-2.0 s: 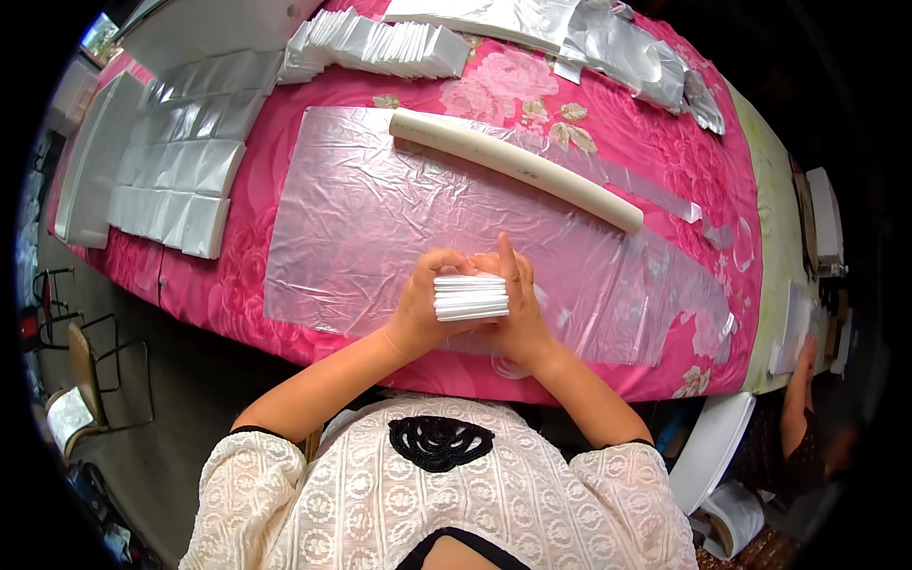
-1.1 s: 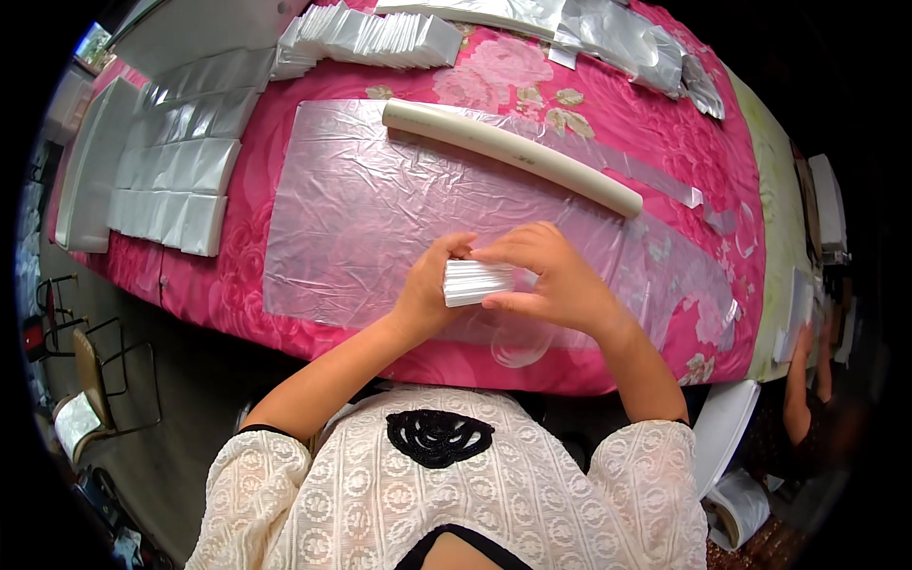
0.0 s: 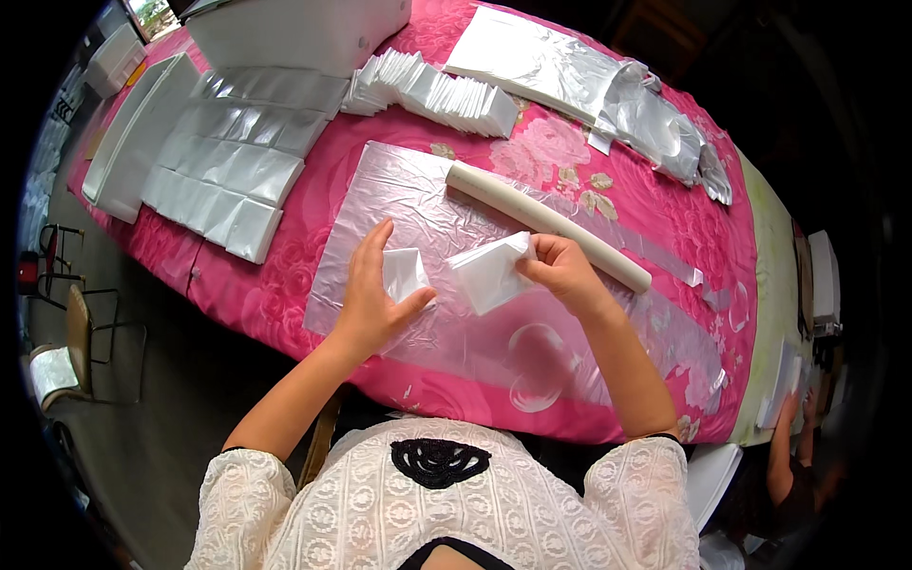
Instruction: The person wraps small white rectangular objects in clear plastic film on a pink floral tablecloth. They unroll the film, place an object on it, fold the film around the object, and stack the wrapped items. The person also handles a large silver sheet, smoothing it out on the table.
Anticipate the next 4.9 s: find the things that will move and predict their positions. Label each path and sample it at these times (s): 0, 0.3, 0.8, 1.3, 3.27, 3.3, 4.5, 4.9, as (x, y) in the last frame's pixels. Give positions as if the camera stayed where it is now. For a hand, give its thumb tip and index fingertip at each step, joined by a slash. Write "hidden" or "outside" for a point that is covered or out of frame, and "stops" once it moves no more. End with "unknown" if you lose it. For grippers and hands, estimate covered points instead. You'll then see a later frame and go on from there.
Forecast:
stack of folded white plastic packets: (492, 272) (398, 271) (363, 247) (348, 221) hidden hidden hidden hidden
left hand: (420, 281)/(389, 224) (407, 291)/(380, 248) (359, 261)/(341, 222) (335, 243)/(328, 223) (314, 142)/(323, 136) (322, 147)/(329, 138) (410, 213)/(414, 174) (411, 213)/(413, 175)
right hand: (518, 261)/(509, 256) (434, 272)/(423, 255) (386, 258)/(369, 221) (372, 226)/(366, 219) (457, 138)/(455, 133) (478, 131)/(475, 126) (497, 131)/(499, 86) (495, 134)/(490, 105)

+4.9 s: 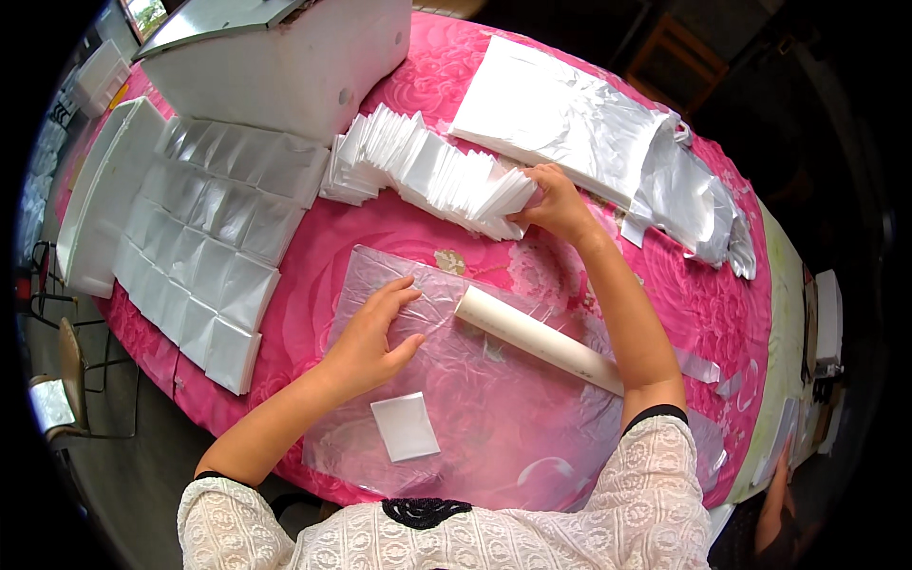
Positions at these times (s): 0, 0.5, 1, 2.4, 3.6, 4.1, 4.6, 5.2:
stack of folded white plastic packets: (507, 198) (509, 290) (394, 462) (402, 432) (141, 209) (151, 180) (158, 169) (153, 169)
left hand: (415, 339)/(417, 291) (381, 381)/(374, 328) (396, 475)/(385, 446) (414, 452)/(341, 399) (134, 226)/(136, 223) (149, 184)/(148, 188) (149, 168)/(146, 181) (158, 192)/(149, 179)
right hand: (515, 219)/(511, 180) (528, 306)/(521, 278) (418, 469)/(403, 452) (424, 434)/(406, 384) (392, 448)/(381, 411) (384, 457)/(373, 424) (383, 457)/(367, 427) (376, 456)/(362, 427)

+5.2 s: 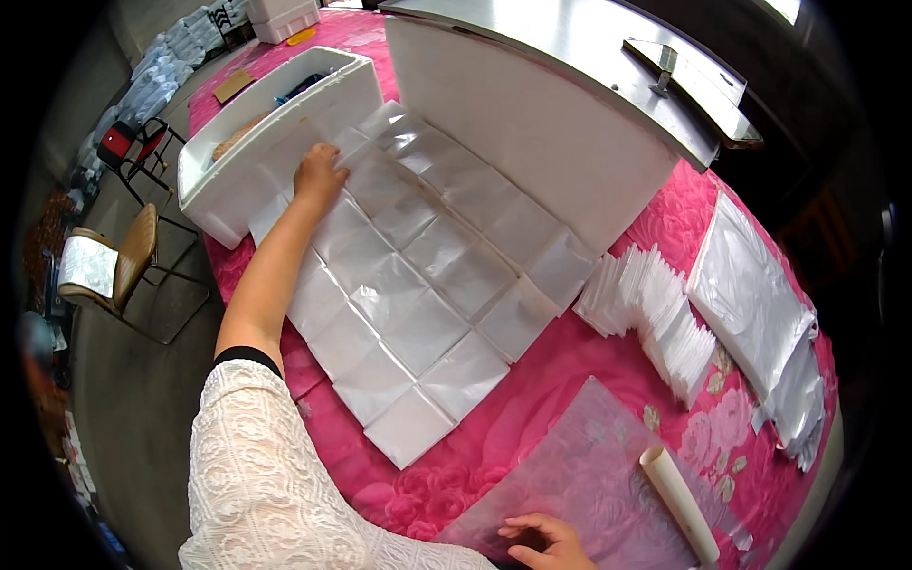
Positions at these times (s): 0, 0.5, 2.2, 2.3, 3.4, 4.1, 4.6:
white plastic pipe roller: (681, 504) (681, 504) outside outside outside stops
clear plastic sheet with straps: (606, 510) (606, 510) (617, 493) (613, 486) (638, 548) (636, 555) (629, 528)
left hand: (342, 171)/(336, 151) (375, 318)/(393, 296) outside outside outside outside outside
right hand: (510, 550)/(508, 523) (644, 523)/(670, 501) outside outside outside outside unknown

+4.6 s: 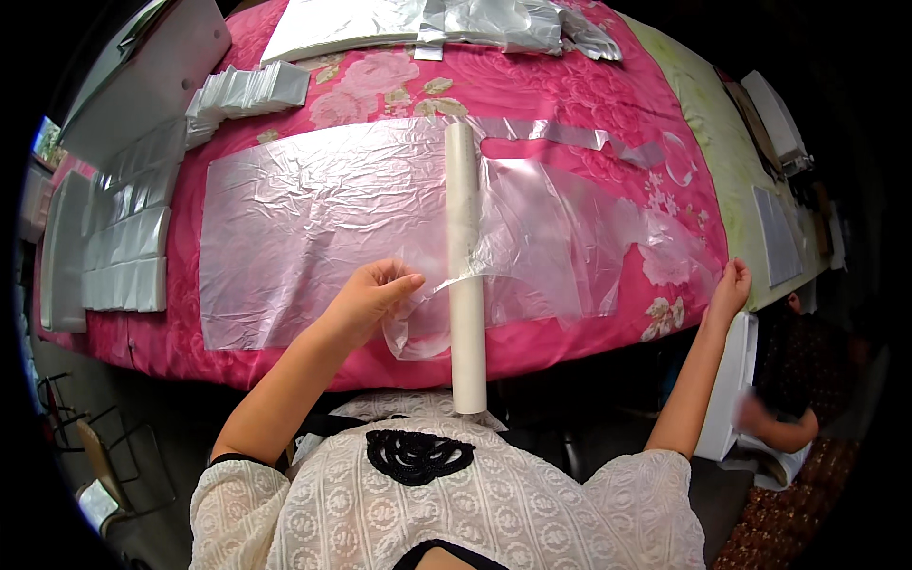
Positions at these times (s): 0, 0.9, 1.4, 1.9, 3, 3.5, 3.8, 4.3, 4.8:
clear plastic sheet with straps: (402, 231) (395, 234) (395, 234) (393, 231) (362, 229) (379, 228) (374, 226) (381, 227) (389, 232)
left hand: (416, 277)/(414, 281) (229, 246)/(226, 230) (457, 273)/(449, 222) (455, 273)/(446, 225) (309, 245)/(307, 240) (289, 267)/(284, 255) (371, 276)/(366, 247) (488, 310)/(483, 239) (490, 312)/(491, 241)
right hand: (715, 253)/(712, 253) (491, 380)/(515, 363) (479, 319)/(506, 319) (521, 104)/(504, 110) (467, 160)/(473, 101) (655, 110)/(643, 115) (476, 156)/(483, 176) (469, 120)/(460, 134) (693, 97)/(679, 86)

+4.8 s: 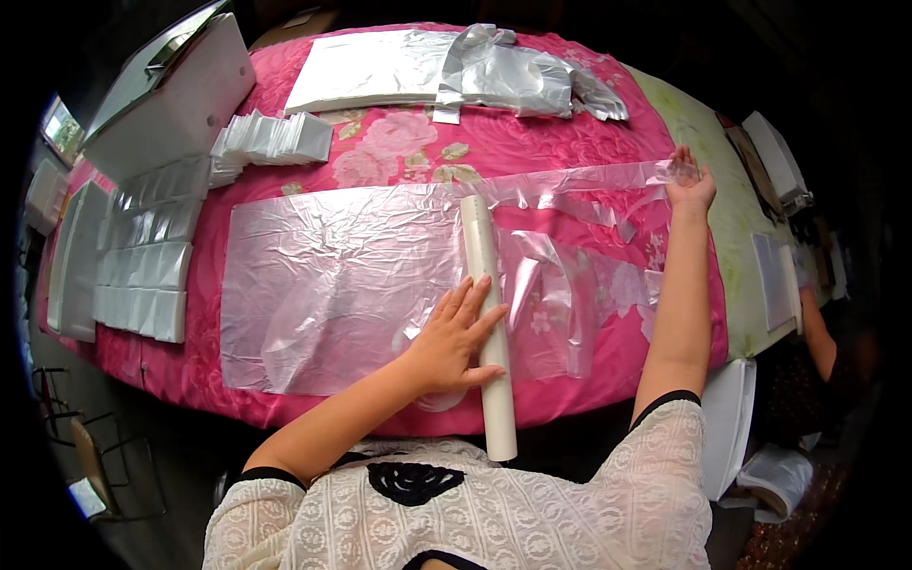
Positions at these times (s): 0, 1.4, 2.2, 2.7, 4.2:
white plastic pipe roller: (489, 325) (491, 324) (290, 322) (257, 320) (331, 381)
clear plastic sheet with straps: (408, 288) (373, 293) (294, 320) (253, 303) (341, 353)
left hand: (500, 370)/(504, 305) (265, 332)/(238, 301) (235, 414)/(220, 390) (281, 437)/(266, 403) (302, 456)/(334, 456)
right hand: (699, 159)/(687, 148) (537, 337)/(533, 308) (307, 368)/(285, 329) (233, 340)/(237, 283) (366, 263)/(373, 270)

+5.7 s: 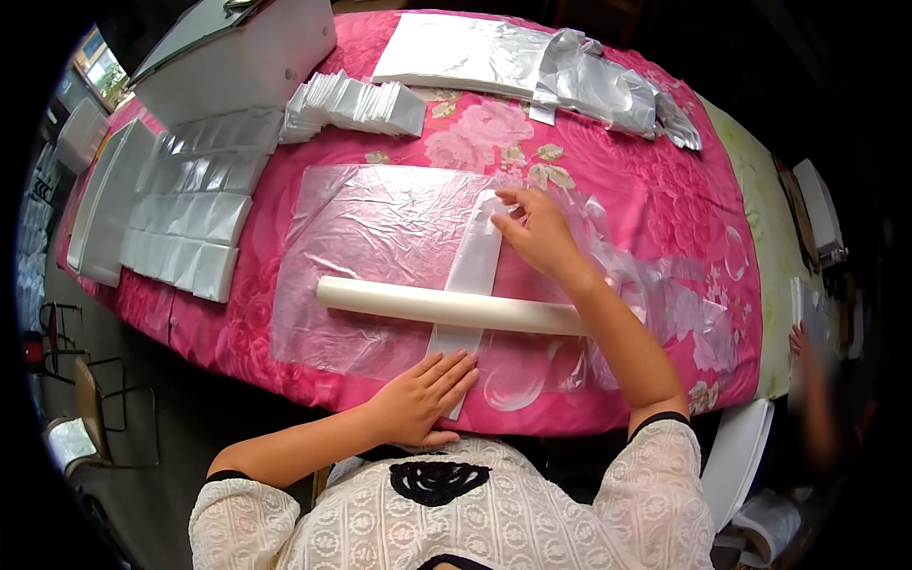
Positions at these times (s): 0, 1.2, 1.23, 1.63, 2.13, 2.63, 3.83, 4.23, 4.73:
white plastic pipe roller: (463, 309) (481, 219) (481, 212) stops
clear plastic sheet with straps: (466, 292) (467, 310) (466, 310) (465, 314) (467, 309) (473, 282) (469, 339) (464, 311) (470, 307)
left hand: (463, 437)/(473, 371) (454, 424)/(481, 392) (452, 424)/(480, 393) (430, 431)/(454, 416) (438, 360)/(454, 317) (471, 373)/(464, 312) (446, 392)/(464, 360) (447, 341)/(448, 307) (463, 334)/(453, 278)
right hand: (496, 228)/(499, 205) (503, 234)/(487, 209) (504, 225)/(489, 199) (488, 372)/(454, 357) (486, 342)/(482, 331) (482, 317)/(493, 308) (493, 363)/(481, 349) (487, 325)/(486, 327) (484, 309)/(490, 326)

